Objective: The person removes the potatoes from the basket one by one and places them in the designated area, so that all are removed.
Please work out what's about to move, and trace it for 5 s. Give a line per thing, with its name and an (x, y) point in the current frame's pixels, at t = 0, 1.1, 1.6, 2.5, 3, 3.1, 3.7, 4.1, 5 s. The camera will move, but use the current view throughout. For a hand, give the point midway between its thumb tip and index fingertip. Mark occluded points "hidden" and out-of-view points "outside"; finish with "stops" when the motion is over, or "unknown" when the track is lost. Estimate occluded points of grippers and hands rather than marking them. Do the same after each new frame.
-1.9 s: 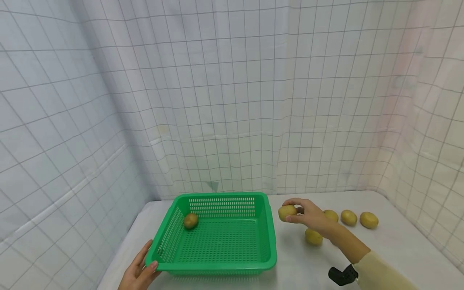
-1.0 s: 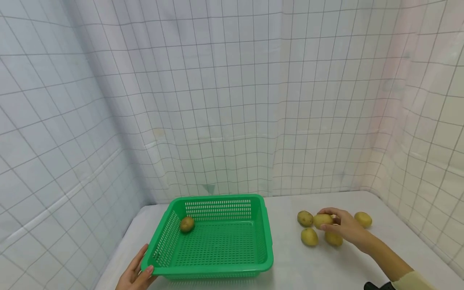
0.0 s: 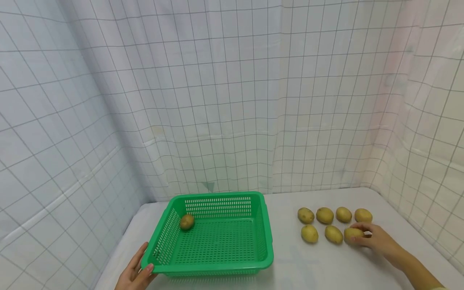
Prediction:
right hand: (342, 233) (343, 223) (329, 214) (306, 214) (289, 211) (285, 210) (268, 206) (256, 205) (219, 208)

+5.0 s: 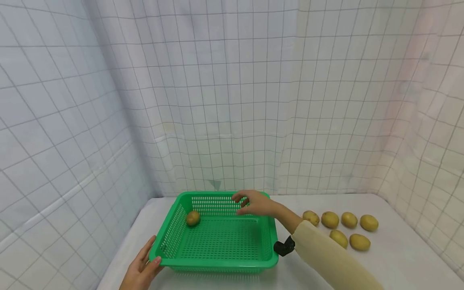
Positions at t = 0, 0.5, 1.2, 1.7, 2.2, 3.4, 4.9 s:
brownish yellow potato: (193, 218) (193, 218) (193, 218) (193, 218) (193, 221) (204, 208) (245, 197)
right hand: (225, 206) (212, 206) (192, 209) (185, 215) (186, 224) (194, 210) (235, 199)

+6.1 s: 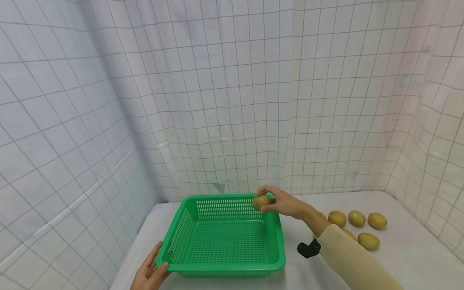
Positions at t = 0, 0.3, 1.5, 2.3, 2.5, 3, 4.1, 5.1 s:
brownish yellow potato: (261, 202) (267, 203) (289, 210) (304, 216) (306, 216) (316, 219) (333, 223) (363, 225)
right hand: (251, 204) (256, 204) (278, 211) (293, 215) (296, 215) (305, 218) (322, 222) (347, 222)

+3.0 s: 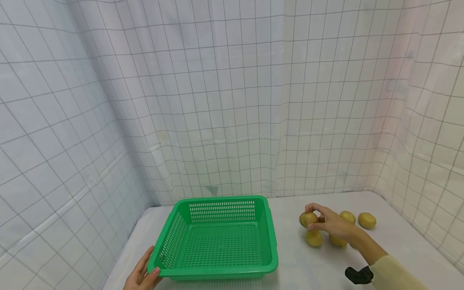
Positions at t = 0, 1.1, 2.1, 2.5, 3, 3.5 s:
brownish yellow potato: (308, 220) (324, 223) (353, 225) (369, 229) (379, 240) (381, 240)
right hand: (298, 219) (314, 222) (338, 222) (356, 224) (367, 234) (368, 235)

